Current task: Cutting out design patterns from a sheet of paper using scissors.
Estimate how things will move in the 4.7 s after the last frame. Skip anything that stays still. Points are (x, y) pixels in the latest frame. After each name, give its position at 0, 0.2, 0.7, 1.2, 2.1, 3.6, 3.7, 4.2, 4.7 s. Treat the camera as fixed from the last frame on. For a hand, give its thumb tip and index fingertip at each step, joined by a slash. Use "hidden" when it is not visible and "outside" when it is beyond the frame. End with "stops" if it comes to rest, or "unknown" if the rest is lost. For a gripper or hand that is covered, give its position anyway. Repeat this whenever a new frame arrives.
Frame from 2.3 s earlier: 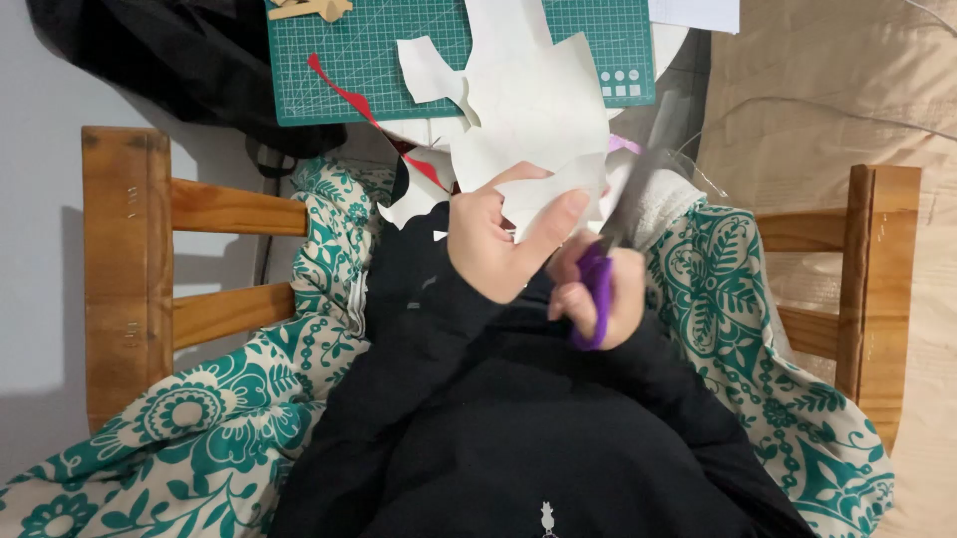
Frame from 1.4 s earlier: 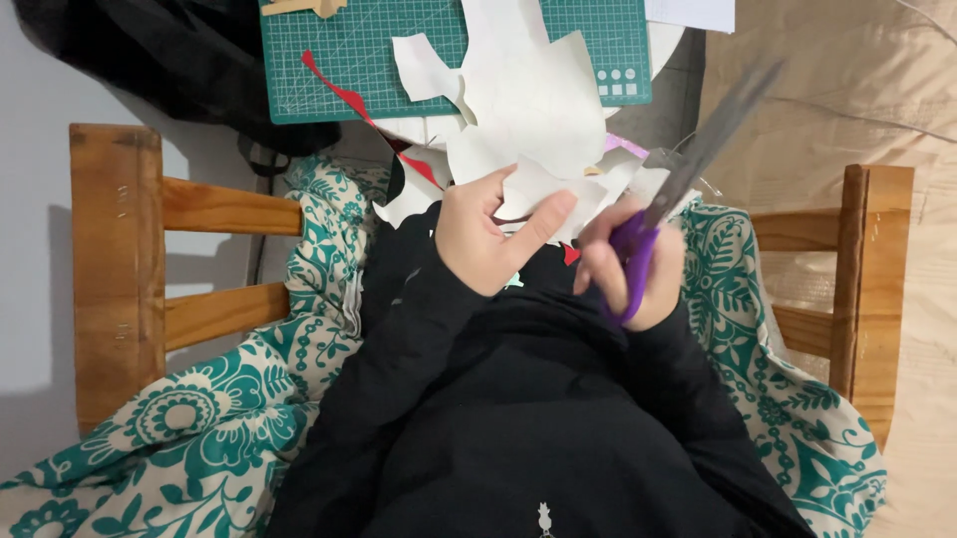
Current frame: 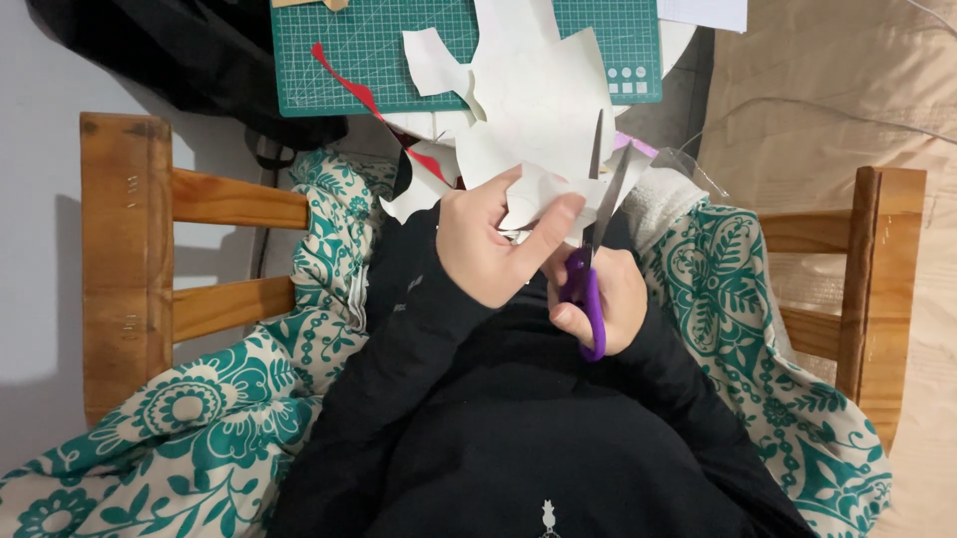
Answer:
purple-handled scissors: (592, 239) (591, 240) (592, 240) (589, 240) (606, 233) (672, 180) (681, 178) (582, 235) (579, 226)
small white paper piece: (556, 202) (557, 202) (557, 201) (554, 197) (587, 214) (601, 174) (607, 172) (586, 118) (600, 133)
left hand: (567, 203)/(554, 205) (569, 201)/(556, 205) (580, 197)/(561, 200) (584, 184)/(573, 186) (600, 194)/(597, 196) (578, 193)/(567, 162) (580, 200)/(572, 198) (561, 167)/(548, 166) (575, 184)/(567, 197)
right hand: (542, 320)/(551, 288) (547, 315)/(557, 290) (546, 306)/(562, 290) (543, 302)/(560, 291) (556, 287)/(563, 291) (596, 212)/(603, 204) (605, 200)/(611, 202) (537, 313)/(534, 272) (529, 308)/(533, 269)

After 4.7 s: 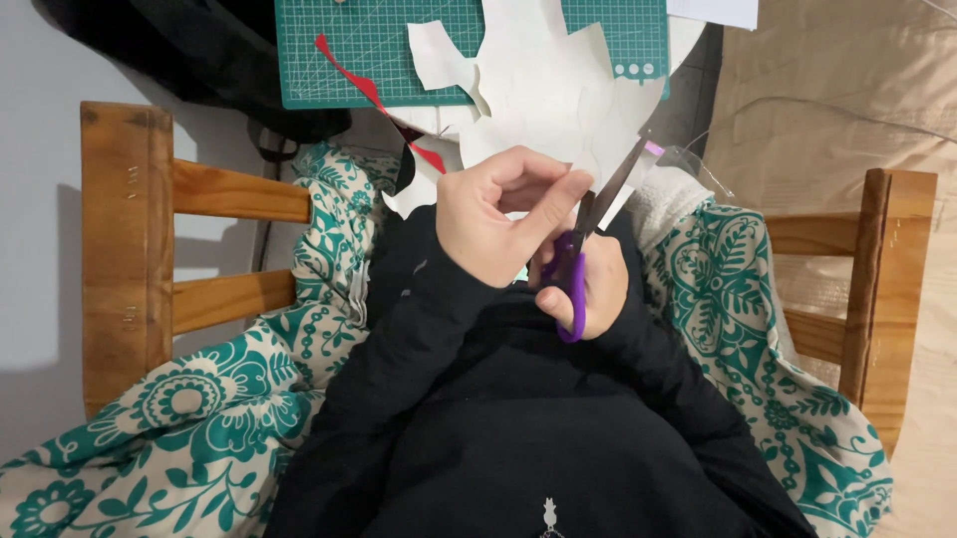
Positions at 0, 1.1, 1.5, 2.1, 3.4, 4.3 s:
purple-handled scissors: (586, 223) (590, 230) stops
small white paper piece: (613, 129) (621, 138) (629, 150) (627, 155) (629, 172) (629, 174)
left hand: (586, 179)/(578, 192) (581, 186)/(577, 185) (591, 196)/(588, 200) (585, 200)/(579, 199) (573, 194)/(579, 194) (575, 196)/(580, 196)
right hand: (535, 304)/(539, 265) (539, 299)/(551, 277) (549, 307)/(557, 280) (552, 308)/(566, 285) (561, 317)/(578, 290) (560, 305)/(581, 287)

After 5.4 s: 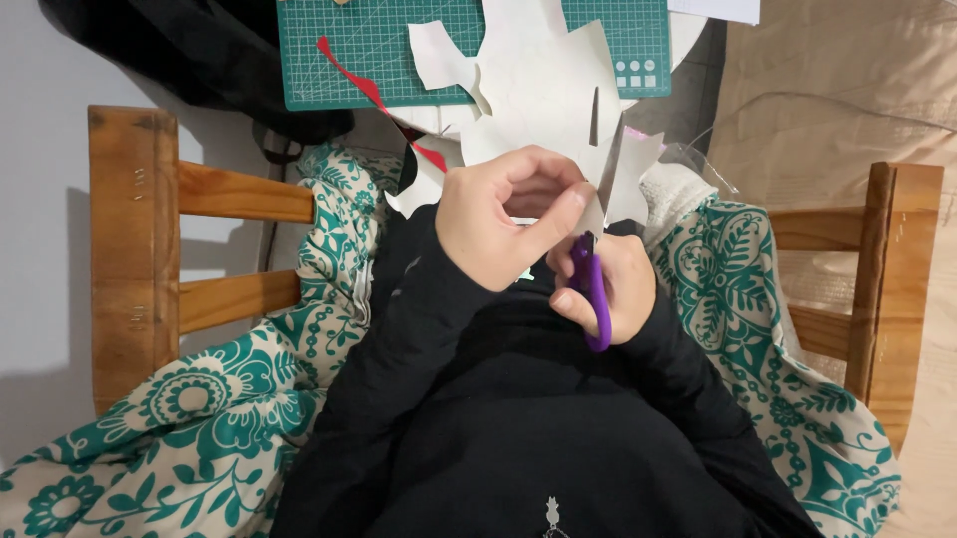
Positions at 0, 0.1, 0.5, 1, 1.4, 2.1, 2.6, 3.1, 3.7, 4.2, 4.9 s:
purple-handled scissors: (594, 230) (593, 230) (591, 230) (585, 232) (597, 230) (604, 225) (602, 225) (608, 223) (602, 231) (597, 232) (567, 189)
small white paper piece: (624, 176) (623, 178) (619, 180) (612, 181) (626, 189) (631, 188) (628, 186) (628, 189) (616, 195) (604, 198) (578, 169)
small bow cutout, green with white back: hidden hidden hidden hidden hidden hidden hidden hidden hidden (574, 182) (553, 153)
left hand: (579, 191)/(582, 185) (578, 193)/(581, 187) (581, 193)/(579, 188) (570, 177)/(568, 174) (588, 189)/(577, 189) (590, 191)/(583, 194) (591, 188)/(583, 187) (588, 184)/(588, 188) (579, 185)/(581, 192) (569, 182)/(571, 189) (551, 156)/(545, 149)
right hand: (546, 297)/(564, 278) (546, 298)/(564, 278) (546, 296)/(566, 284) (540, 302)/(560, 284) (548, 305)/(560, 277) (558, 304)/(561, 285) (555, 297)/(565, 284) (559, 304)/(559, 282) (563, 302)/(582, 294) (556, 299)/(575, 298) (564, 233)/(561, 265)

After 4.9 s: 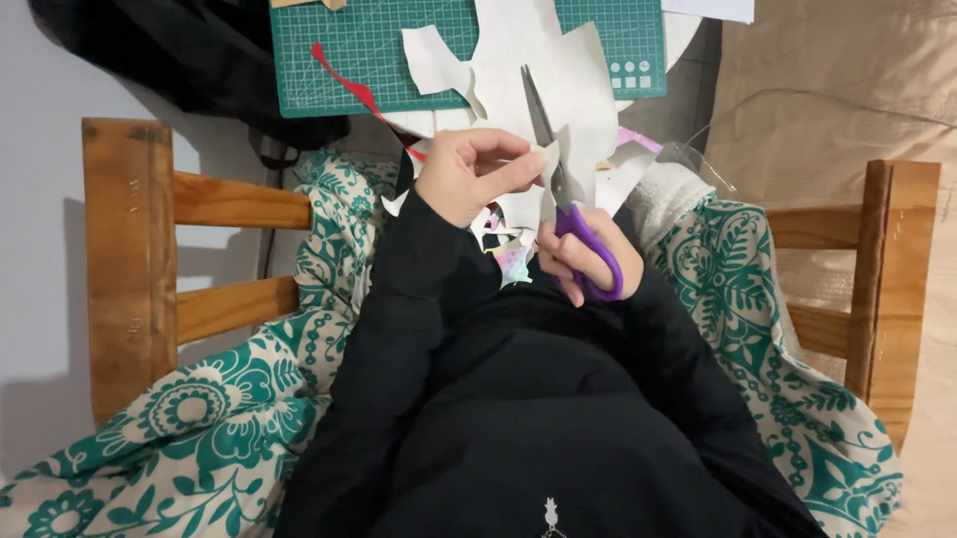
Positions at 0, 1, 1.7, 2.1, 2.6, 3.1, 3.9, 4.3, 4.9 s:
purple-handled scissors: (562, 191) outside outside (634, 121) (654, 127) (635, 146) (608, 184) (575, 206) (577, 205)
small white paper piece: (573, 172) (533, 142) (537, 156) (554, 156) (563, 182) (563, 151) (552, 122) (558, 114) (572, 117)
small bow cutout, green with white back: (544, 158) outside (631, 2) stops
left hand: (546, 159)/(539, 152) (538, 148)/(521, 141) (523, 147)/(522, 147) (538, 139)/(534, 135) (566, 189)/(561, 179) (561, 171)/(555, 164) (546, 158)/(539, 155) (548, 154)/(542, 151) (563, 165)/(555, 157)
right hand: (559, 236)/(558, 268) outside/(673, 2) (667, 0)/outside (580, 157)/(579, 165) (581, 157)/(591, 154) (567, 182)/(572, 178) (573, 229)/(565, 231) (533, 279)/(543, 257) (534, 273)/(540, 251)

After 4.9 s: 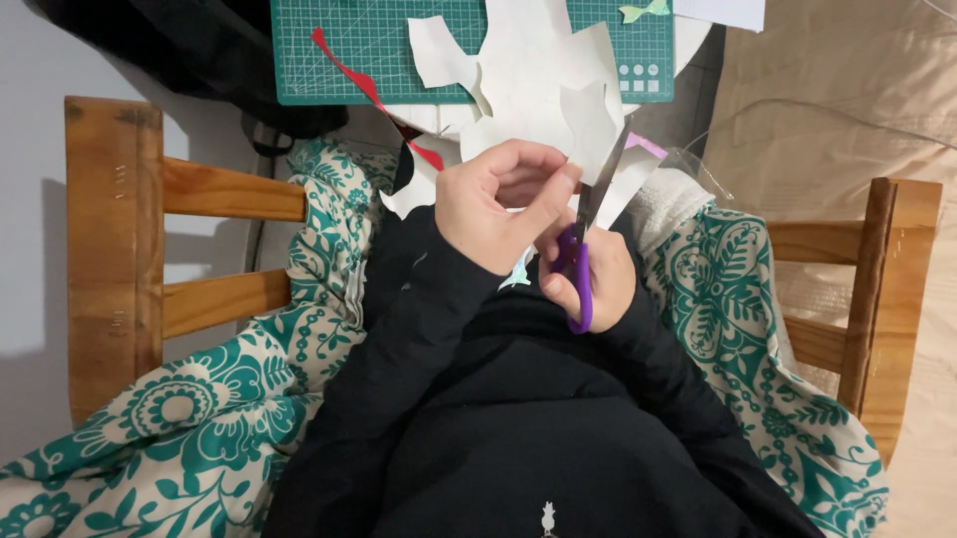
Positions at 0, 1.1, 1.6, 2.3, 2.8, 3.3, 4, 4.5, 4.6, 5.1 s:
small white paper piece: (588, 130) (590, 131) (598, 139) (603, 149) (603, 159) (603, 171) stops
left hand: (576, 179)/(567, 169) (576, 177)/(573, 168) (576, 186)/(578, 183) (570, 187)/(576, 184) (568, 187)/(571, 188) (568, 192)/(575, 188) (571, 178)/(575, 173) stops
right hand: (537, 286)/(542, 261) (541, 288)/(557, 276) (547, 296)/(560, 275) (548, 301)/(561, 277) (555, 299)/(574, 281) (554, 304)/(570, 274) (556, 295)/(575, 278) (545, 287)/(559, 268) stops

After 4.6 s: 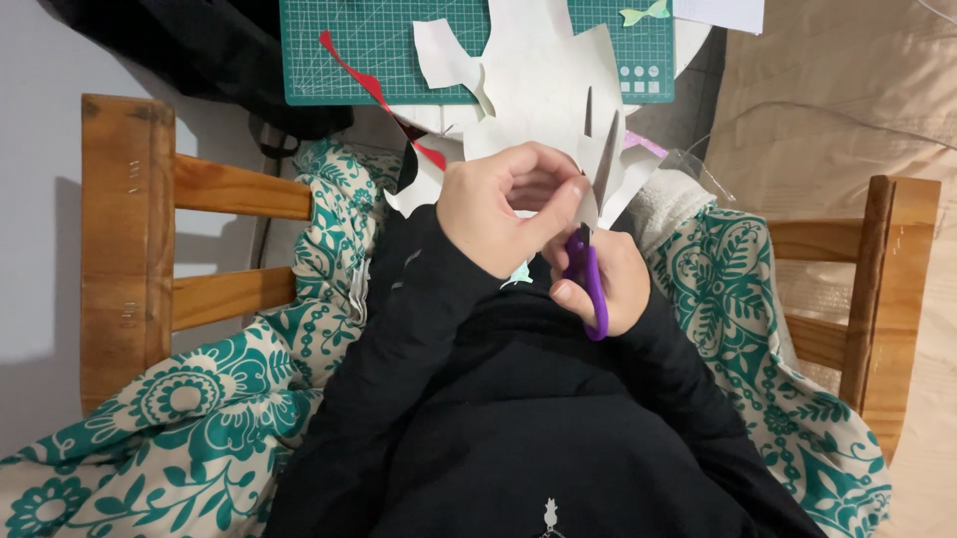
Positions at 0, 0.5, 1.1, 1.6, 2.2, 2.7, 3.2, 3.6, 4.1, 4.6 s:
small white paper piece: (601, 172) (599, 175) (594, 177) (600, 178) (604, 173) (604, 173) (603, 176) (603, 177) (589, 184) (576, 185)
right hand: (545, 287)/(560, 274) (542, 283)/(556, 275) (540, 285)/(558, 276) (546, 290)/(559, 267) (548, 289)/(552, 277) (548, 278)/(557, 277) (552, 285)/(556, 273) (553, 282)/(559, 274) (551, 291)/(570, 290) (553, 287)/(575, 295)

